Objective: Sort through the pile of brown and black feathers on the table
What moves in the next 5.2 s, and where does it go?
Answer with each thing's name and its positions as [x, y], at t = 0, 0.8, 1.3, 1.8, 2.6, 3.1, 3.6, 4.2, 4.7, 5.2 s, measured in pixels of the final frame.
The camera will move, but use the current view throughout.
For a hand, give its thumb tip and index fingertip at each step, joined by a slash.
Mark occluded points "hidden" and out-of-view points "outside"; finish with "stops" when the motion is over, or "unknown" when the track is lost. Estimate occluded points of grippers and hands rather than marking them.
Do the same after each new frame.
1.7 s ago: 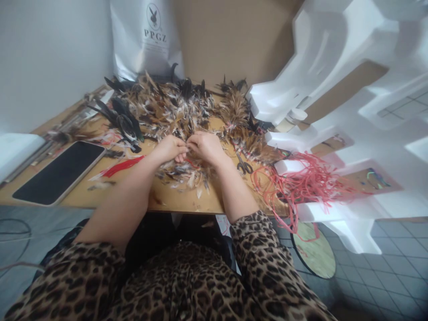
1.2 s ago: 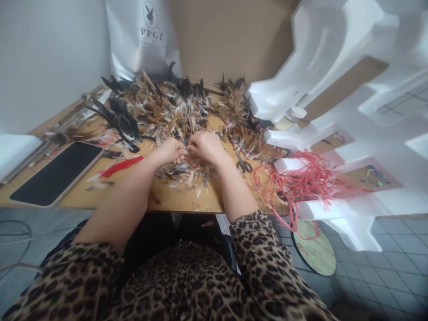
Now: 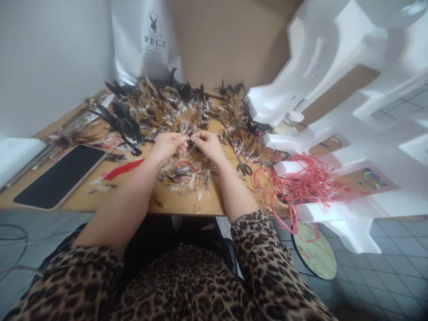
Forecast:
bunch of brown feathers: [189, 124] [204, 157] [186, 126] [205, 160] [194, 127] [193, 128] [194, 128] [195, 127] [192, 126] [191, 129]
left hand: [188, 138]/[188, 142] [197, 157]/[192, 163] [185, 140]/[185, 143] [197, 161]/[193, 165] [191, 144]/[192, 144] [187, 143]/[187, 144] [187, 137]/[187, 138] [190, 141]/[190, 142] [188, 135]/[188, 138] [189, 140]/[188, 145]
right hand: [191, 138]/[191, 140] [196, 148]/[196, 149] [189, 139]/[189, 142] [194, 151]/[196, 152] [191, 136]/[192, 139] [192, 138]/[195, 140] [191, 140]/[195, 141] [195, 134]/[200, 137] [189, 138]/[194, 141] [189, 143]/[191, 146]

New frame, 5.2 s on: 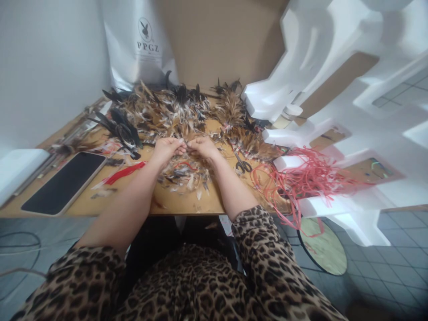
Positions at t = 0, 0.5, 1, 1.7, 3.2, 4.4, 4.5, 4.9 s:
left hand: [185, 141]/[185, 146] [187, 148]/[186, 145] [188, 149]/[186, 149] [189, 150]/[187, 149] [182, 147]/[184, 144] [181, 144]/[183, 143] stops

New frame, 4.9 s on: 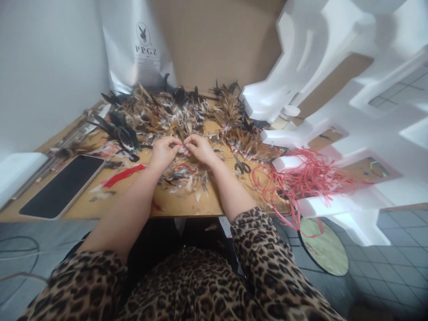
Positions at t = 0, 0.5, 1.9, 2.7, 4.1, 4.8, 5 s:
left hand: [179, 146]/[181, 145] [181, 146]/[182, 145] [182, 148]/[179, 147] [181, 148]/[180, 143] [185, 150]/[185, 149] stops
right hand: [186, 145]/[184, 144] [187, 144]/[186, 146] [188, 145]/[187, 148] [198, 133]/[197, 134] [187, 145]/[189, 149] stops

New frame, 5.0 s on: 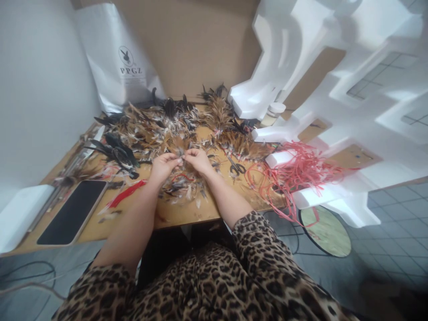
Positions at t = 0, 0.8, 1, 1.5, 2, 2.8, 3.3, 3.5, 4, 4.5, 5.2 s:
dark brown feather: hidden hidden hidden hidden [179, 147] [176, 146] [180, 145] [181, 145] [183, 143] [192, 139] [228, 141]
right hand: [183, 157]/[185, 158] [181, 158]/[183, 159] [182, 157]/[185, 156] [182, 156]/[186, 158] [182, 155]/[187, 157] [179, 155]/[181, 157] [181, 153]/[183, 156] [179, 155]/[185, 159] [181, 155]/[185, 157] [189, 149]/[192, 153] [230, 148]/[228, 151]

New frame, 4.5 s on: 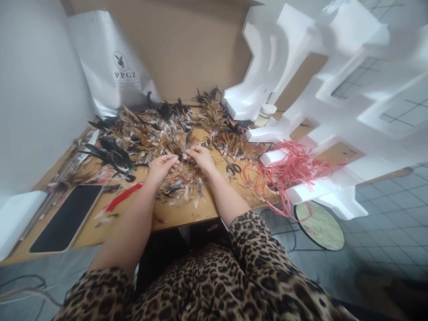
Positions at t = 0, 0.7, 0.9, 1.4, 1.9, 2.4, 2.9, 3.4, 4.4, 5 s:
dark brown feather: [188, 141] [223, 142] [223, 142] [217, 141] hidden hidden hidden hidden hidden hidden
brown feather with white base: hidden hidden hidden hidden hidden hidden hidden hidden [178, 155] [182, 166]
right hand: [185, 150]/[189, 154] [226, 148]/[224, 152] [227, 148]/[225, 150] [221, 143]/[221, 144] [191, 154]/[190, 156] [194, 154]/[196, 156] [196, 158]/[195, 159] [184, 165]/[182, 166] [182, 155]/[181, 156] [186, 160]/[185, 161]

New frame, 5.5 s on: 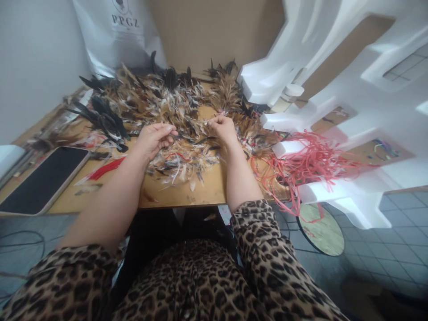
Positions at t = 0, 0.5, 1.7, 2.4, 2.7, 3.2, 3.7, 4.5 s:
brown feather with white base: [203, 125] [194, 131] hidden hidden hidden hidden hidden hidden
right hand: [209, 122]/[209, 125] [199, 130]/[199, 133] [206, 121]/[205, 124] [199, 133]/[200, 136] [189, 133]/[199, 128] [195, 115]/[197, 120] [202, 123]/[201, 118] [189, 141]/[184, 139]

